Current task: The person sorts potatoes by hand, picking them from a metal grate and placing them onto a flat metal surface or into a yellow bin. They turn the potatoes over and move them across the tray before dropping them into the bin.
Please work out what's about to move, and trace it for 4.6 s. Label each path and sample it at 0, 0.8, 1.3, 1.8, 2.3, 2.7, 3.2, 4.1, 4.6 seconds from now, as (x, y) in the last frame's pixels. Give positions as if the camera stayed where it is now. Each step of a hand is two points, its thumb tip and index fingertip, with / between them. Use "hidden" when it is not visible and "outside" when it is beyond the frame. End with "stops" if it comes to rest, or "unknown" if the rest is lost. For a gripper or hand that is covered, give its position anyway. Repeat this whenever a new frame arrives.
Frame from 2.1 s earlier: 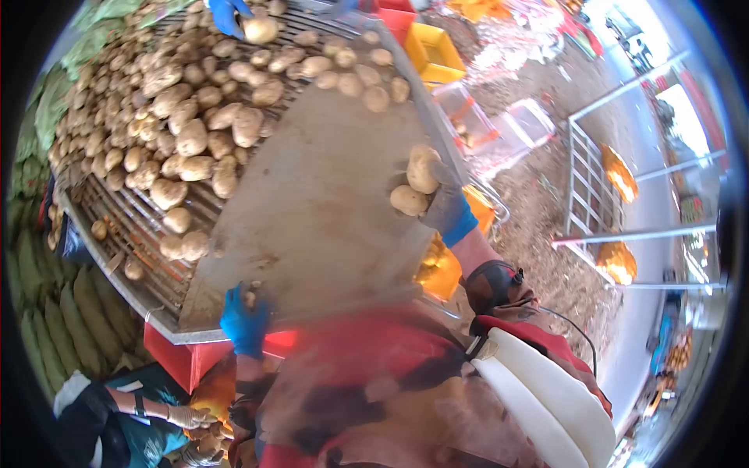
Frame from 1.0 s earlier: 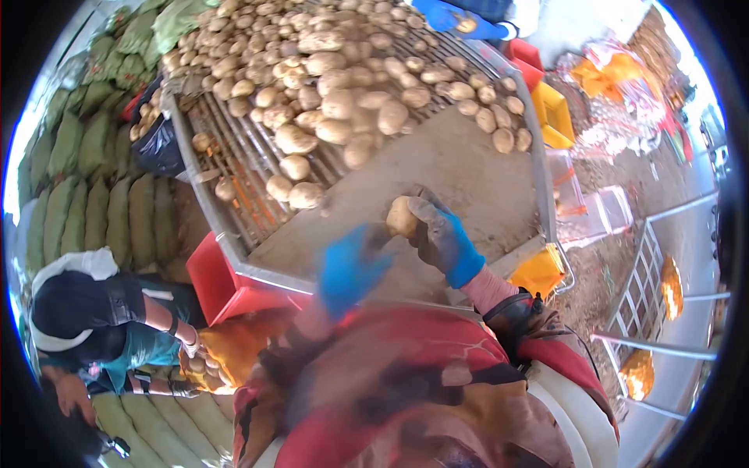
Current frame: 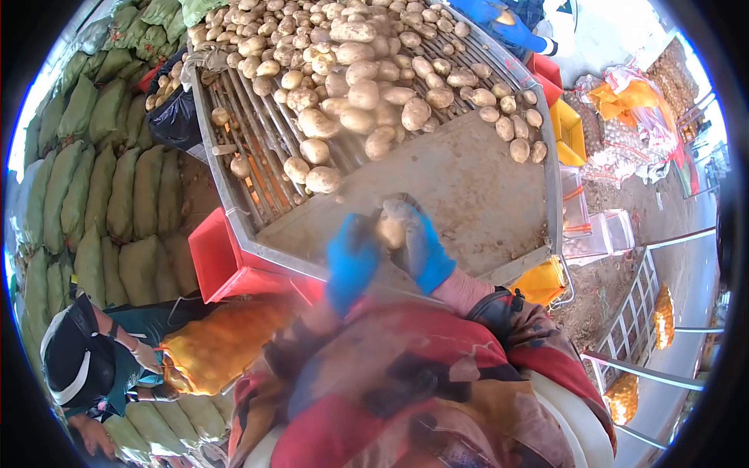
round tan potato: (392, 229) (366, 245) (329, 261) (473, 259) hidden hidden hidden hidden hidden
small potato: hidden (348, 276) (318, 288) (338, 252) (331, 236) hidden hidden hidden hidden
long knobbly potato: (379, 143) (379, 143) (379, 143) (379, 143) (379, 143) (373, 144) (330, 173) (346, 202) (360, 208)
left hand: (367, 238)/(372, 225) (331, 246)/(355, 245) (304, 252)/(340, 255) (324, 247)/(352, 233) (336, 248)/(327, 223) (327, 243)/(318, 221) (327, 242)/(317, 221) (337, 226)/(341, 225) (340, 236)/(349, 226)
right hand: (397, 204)/(385, 203) (399, 202)/(361, 208) (355, 233)/(340, 222) (484, 248)/(471, 245) (532, 252)/(536, 241) (389, 152)/(369, 137) (324, 163)/(315, 150) (339, 185)/(333, 181) (355, 193)/(347, 189)

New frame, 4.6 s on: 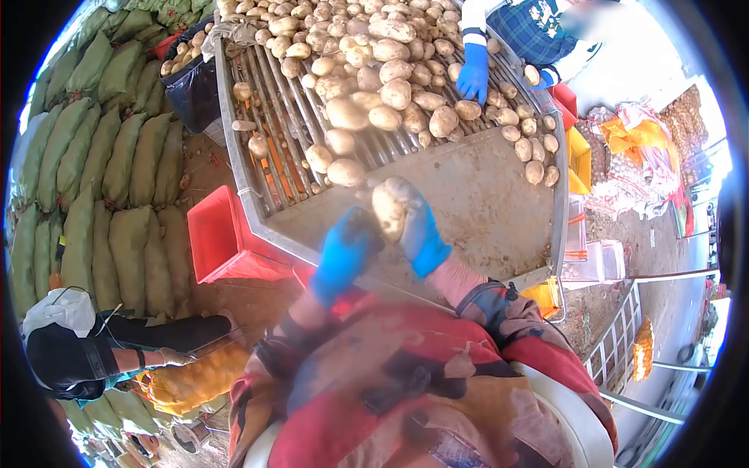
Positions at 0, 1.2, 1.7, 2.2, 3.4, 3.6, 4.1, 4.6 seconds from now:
long knobbly potato: (391, 207) (414, 222) (425, 224) (498, 262) (521, 297) (551, 313) hidden hidden
left hand: (368, 232)/(376, 224) (387, 243)/(383, 230) (408, 247)/(407, 237) (349, 230)/(353, 225) (357, 230)/(356, 230) (359, 231)/(356, 231) (360, 237)/(355, 228) (351, 229)/(343, 221)
right hand: (390, 191)/(381, 186) (433, 197)/(409, 196) (443, 203)/(426, 201) (509, 248)/(490, 244) (538, 294)/(524, 284) (573, 305)/(556, 294) (542, 300)/(549, 295) (360, 183)/(364, 156)

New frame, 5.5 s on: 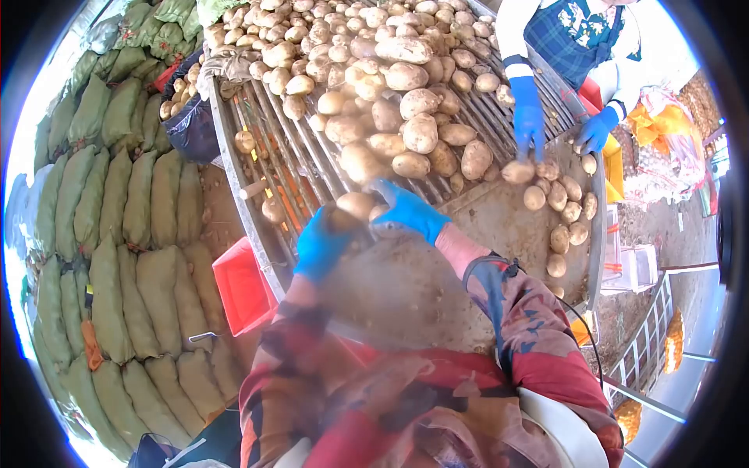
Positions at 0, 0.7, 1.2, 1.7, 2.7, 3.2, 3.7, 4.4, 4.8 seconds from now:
plump oval potato: (356, 207) (455, 325) (557, 376) hidden hidden hidden hidden hidden hidden
oval tan potato: hidden (449, 283) (576, 355) hidden hidden hidden hidden hidden hidden
round pale potato: hidden (430, 313) (558, 358) hidden hidden hidden hidden hidden hidden
small oval potato: (556, 266) (556, 266) (556, 266) (558, 263) (573, 294) hidden hidden hidden hidden
large oblong potato: (476, 159) (476, 159) (476, 159) (476, 159) (476, 159) (515, 314) (475, 272) (459, 306) (459, 328)
left hand: (353, 232)/(335, 208) (406, 318)/(399, 286) (395, 311)/(395, 305) (398, 308)/(394, 303) (401, 309)/(395, 305) (395, 307)/(393, 300) (476, 334)/(471, 319) (484, 350)/(473, 325) (469, 370)/(474, 347)
right hand: (371, 222)/(365, 186) (482, 292)/(459, 301) (582, 358)/(574, 346) (575, 286)/(586, 273) (591, 323)/(598, 305) (527, 327)/(541, 309) (511, 306)/(522, 277) (506, 363)/(511, 328) (515, 364)/(498, 349)

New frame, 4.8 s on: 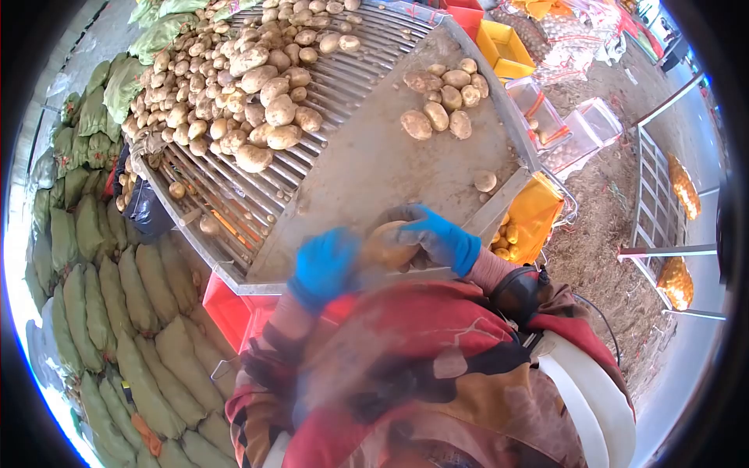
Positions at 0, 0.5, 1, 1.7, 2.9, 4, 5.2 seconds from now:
large oblong potato: (386, 246) (376, 242) (377, 247) (384, 270) (512, 209) hidden hidden
smooth yellowish potato: (437, 116) (437, 116) (437, 116) (437, 116) (437, 116) (437, 116) (417, 157)
medium tan potato: (460, 124) (460, 124) (460, 124) (460, 124) (460, 124) (457, 117) (416, 192)
left hand: (373, 267)/(354, 239) (349, 238)/(345, 232) (358, 249)/(350, 244) (370, 282)/(363, 267) (317, 245)/(318, 235) (319, 250)/(316, 239) (319, 243)/(316, 234)
right hand: (392, 233)/(374, 228) (365, 232)/(364, 230) (366, 234)/(361, 231) (374, 258)/(369, 255) (512, 223)/(519, 195) (454, 124)/(462, 109) (421, 206)/(414, 173)

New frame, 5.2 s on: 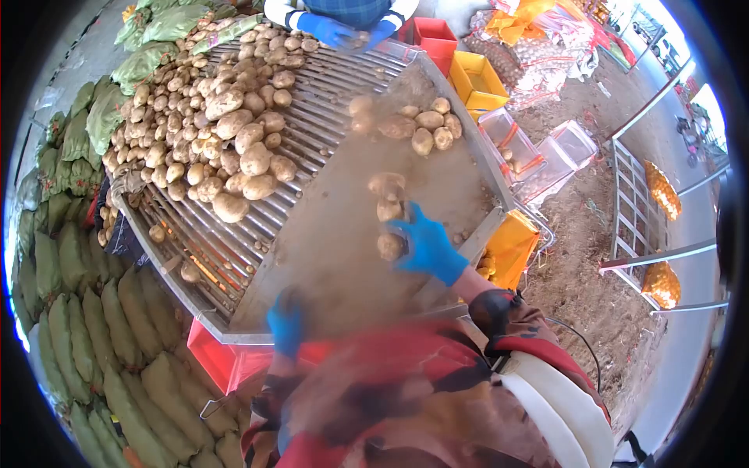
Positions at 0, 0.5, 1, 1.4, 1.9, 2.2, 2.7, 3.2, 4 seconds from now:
small potato: hidden (323, 315) (311, 335) (314, 341) hidden hidden hidden hidden hidden
muddy oval potato: (386, 184) (386, 184) (386, 184) (386, 184) (386, 184) (394, 188) (350, 203) (296, 223) hidden
smooth yellowish potato: (390, 209) (339, 285) (332, 302) (329, 312) hidden hidden hidden hidden hidden
medium tan potato: (390, 246) (398, 289) hidden hidden hidden hidden hidden hidden hidden
small brownish potato: hidden (309, 272) (297, 300) (296, 299) hidden hidden hidden hidden hidden
oblong pale potato: hidden (247, 213) (247, 213) (247, 213) (247, 213) (247, 213) (245, 199) (248, 193) hidden
left hand: (298, 295)/(295, 286) (322, 292)/(331, 273) (314, 316)/(320, 291) (306, 320)/(311, 308) (305, 369)/(302, 358) (304, 370)/(302, 358) (278, 305)/(273, 297) (282, 300)/(274, 294) (284, 304)/(282, 297)
right hand: (395, 260)/(387, 228) (398, 310)/(391, 269) (485, 278)/(491, 253) (362, 306)/(347, 276) (382, 283)/(375, 258) (395, 191)/(406, 164) (287, 205)/(277, 182) (274, 206)/(267, 193) (487, 225)/(497, 207)

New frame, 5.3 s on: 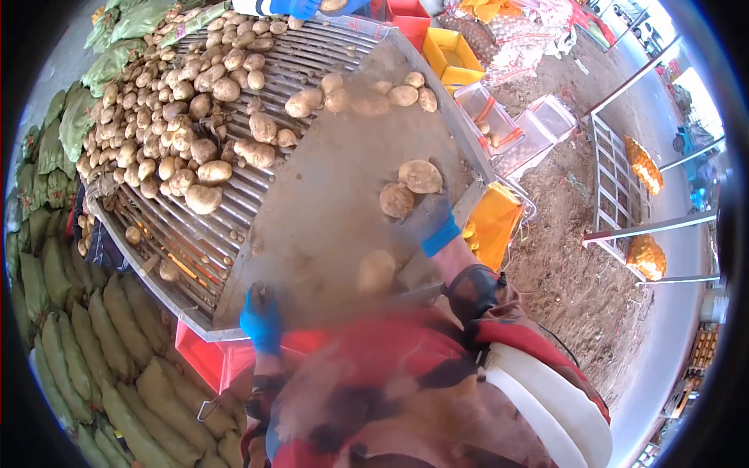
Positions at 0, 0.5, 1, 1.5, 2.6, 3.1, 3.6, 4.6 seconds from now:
small potato: hidden hidden hidden (302, 344) (292, 432) outside hidden hidden
large muddy potato: (420, 177) (387, 237) (342, 314) (375, 280) (330, 262) (333, 254) (319, 267) (360, 288)
round brown potato: (397, 200) (342, 277) (300, 335) hidden hidden hidden hidden hidden
large pale potato: (376, 271) (319, 285) (291, 370) hidden hidden hidden hidden hidden
left hand: (267, 290)/(260, 285) (289, 308)/(307, 295) (259, 363)/(280, 334) (286, 357)/(293, 345) (282, 436)/(283, 425) outside (289, 419)/(283, 412) (344, 291)/(336, 267)
right hand: (436, 163)/(403, 167) (315, 279)/(306, 261) (293, 335)/(276, 314) (387, 276)/(379, 244) (329, 259)/(331, 240) (329, 252)/(328, 232) (318, 245)/(319, 250) (355, 260)/(349, 259)

